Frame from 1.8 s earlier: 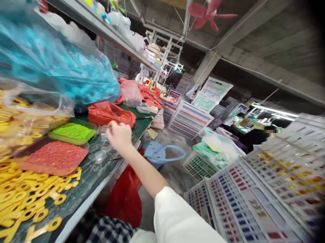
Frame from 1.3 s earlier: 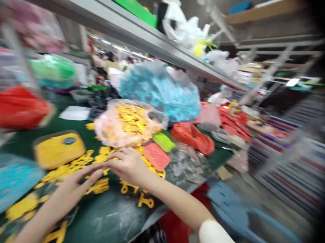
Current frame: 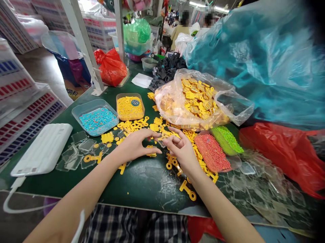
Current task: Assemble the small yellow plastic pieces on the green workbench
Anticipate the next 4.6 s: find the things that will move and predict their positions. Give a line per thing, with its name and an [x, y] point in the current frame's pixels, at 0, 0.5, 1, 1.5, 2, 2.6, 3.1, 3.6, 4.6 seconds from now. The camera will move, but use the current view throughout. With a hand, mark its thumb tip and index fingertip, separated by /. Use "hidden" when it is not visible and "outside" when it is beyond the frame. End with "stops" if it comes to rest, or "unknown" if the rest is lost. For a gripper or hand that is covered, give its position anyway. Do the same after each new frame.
clear plastic cover: [158, 140] [156, 144] [152, 146] [151, 150] [151, 150] [151, 150] [150, 151] [151, 149] hidden
left hand: [162, 150]/[160, 138] [161, 155]/[157, 150] [153, 154]/[151, 145] [153, 158]/[150, 147] [149, 156]/[147, 147] [147, 158]/[147, 148] [150, 155]/[147, 148] [149, 156]/[146, 148] [150, 141]/[150, 134]
right hand: [162, 139]/[165, 127] [158, 144]/[161, 128] [152, 154]/[151, 141] [154, 157]/[152, 147] [154, 156]/[152, 147] [154, 157]/[153, 148] [153, 155]/[153, 149] [153, 153]/[153, 148] [196, 104]/[195, 95]

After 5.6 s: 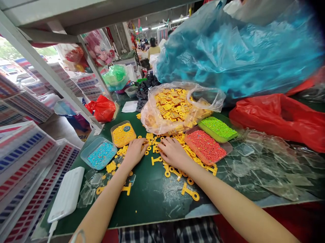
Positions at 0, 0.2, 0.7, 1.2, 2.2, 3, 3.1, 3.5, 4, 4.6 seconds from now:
yellow slotted plastic base: hidden [146, 146] [149, 150] [150, 160] [150, 178] stops
yellow T-shaped ring handle: [156, 160] [156, 160] [156, 160] [156, 160] [156, 160] [147, 160] [144, 160] [142, 167] [143, 173] [142, 176]
left hand: [148, 145]/[148, 143] [148, 146]/[146, 141] [152, 151]/[149, 149] [150, 152]/[152, 157] [153, 178]/[152, 174] [150, 163]/[152, 157] [148, 162]/[151, 156] [151, 171]/[143, 169] [151, 176]/[143, 174] [92, 141]/[95, 143]
right hand: [161, 151]/[159, 149] [161, 150]/[160, 150] [148, 161]/[151, 146] [149, 166]/[151, 158] [154, 185]/[159, 178] [157, 168]/[166, 172] [154, 177]/[161, 173] [152, 188]/[157, 172] [152, 185]/[156, 171] [154, 184]/[153, 172]

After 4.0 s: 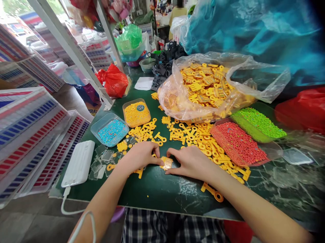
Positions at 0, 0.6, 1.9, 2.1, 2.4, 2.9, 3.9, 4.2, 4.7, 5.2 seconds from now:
left hand: [165, 164]/[156, 159] [102, 114]/[105, 117] [128, 130]/[127, 132] [163, 150]/[160, 152] [167, 153]/[166, 154] [166, 153]/[170, 154] [146, 116]/[144, 116] [146, 113]/[142, 113] [151, 115]/[147, 116] [166, 162]/[169, 159]
right hand: [166, 172]/[170, 158] [167, 171]/[167, 158] [166, 168]/[169, 154] [167, 166]/[172, 156] [165, 164]/[169, 155] [164, 164]/[169, 155] [172, 147]/[176, 137] [225, 131]/[218, 131] [252, 146]/[247, 145] [247, 147]/[248, 151]

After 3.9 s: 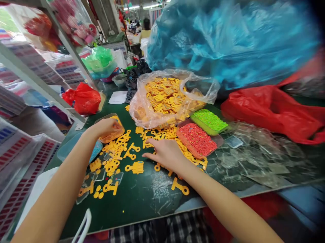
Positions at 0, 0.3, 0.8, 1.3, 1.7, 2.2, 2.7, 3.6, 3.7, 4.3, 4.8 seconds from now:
left hand: [121, 130]/[119, 131] [120, 127]/[116, 128] [120, 130]/[119, 131] [140, 172]/[144, 168] [141, 174]/[144, 166] [139, 174]/[138, 167] [107, 133]/[106, 134] [117, 143]/[120, 143] [128, 159]/[131, 159] [138, 174]/[142, 171] [132, 172]/[136, 170]
right hand: [142, 156]/[147, 146] [178, 134]/[176, 134] [205, 141]/[203, 141] [203, 143]/[206, 146] [200, 143]/[201, 141] [200, 142]/[203, 147] [163, 152]/[165, 151] [140, 163]/[142, 164] [141, 164]/[143, 165] [140, 168]/[140, 168] [155, 145]/[154, 146]

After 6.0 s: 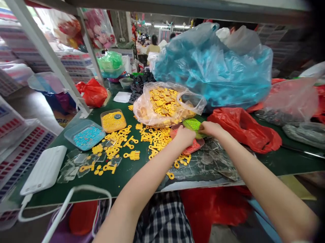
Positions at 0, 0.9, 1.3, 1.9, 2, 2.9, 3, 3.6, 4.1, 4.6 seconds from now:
left hand: [191, 143]/[190, 141] [161, 142]/[161, 142] [135, 152]/[135, 154] stops
right hand: [199, 132]/[201, 132] [167, 148]/[166, 149] [141, 157]/[141, 159] [141, 160]/[141, 162] [141, 160]/[141, 162] [138, 158]/[138, 159] [138, 158]/[138, 159] [139, 157]/[138, 157] [136, 159]/[136, 158] [136, 160]/[133, 159]

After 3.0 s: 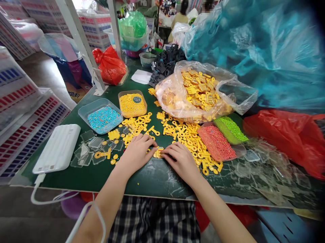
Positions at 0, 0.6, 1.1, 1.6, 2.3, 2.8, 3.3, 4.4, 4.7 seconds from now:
left hand: [156, 148]/[155, 148] [157, 149]/[156, 148] [157, 149]/[156, 148] [157, 148]/[156, 148] [157, 148]/[156, 148] [160, 153]/[159, 153] [156, 149]/[157, 145] stops
right hand: [161, 154]/[160, 154] [163, 153]/[160, 152] [160, 155]/[158, 153] [159, 156]/[155, 154] [164, 152]/[160, 149] [183, 147]/[178, 143] [166, 158]/[162, 156] [170, 153]/[168, 152] [163, 155]/[163, 155]

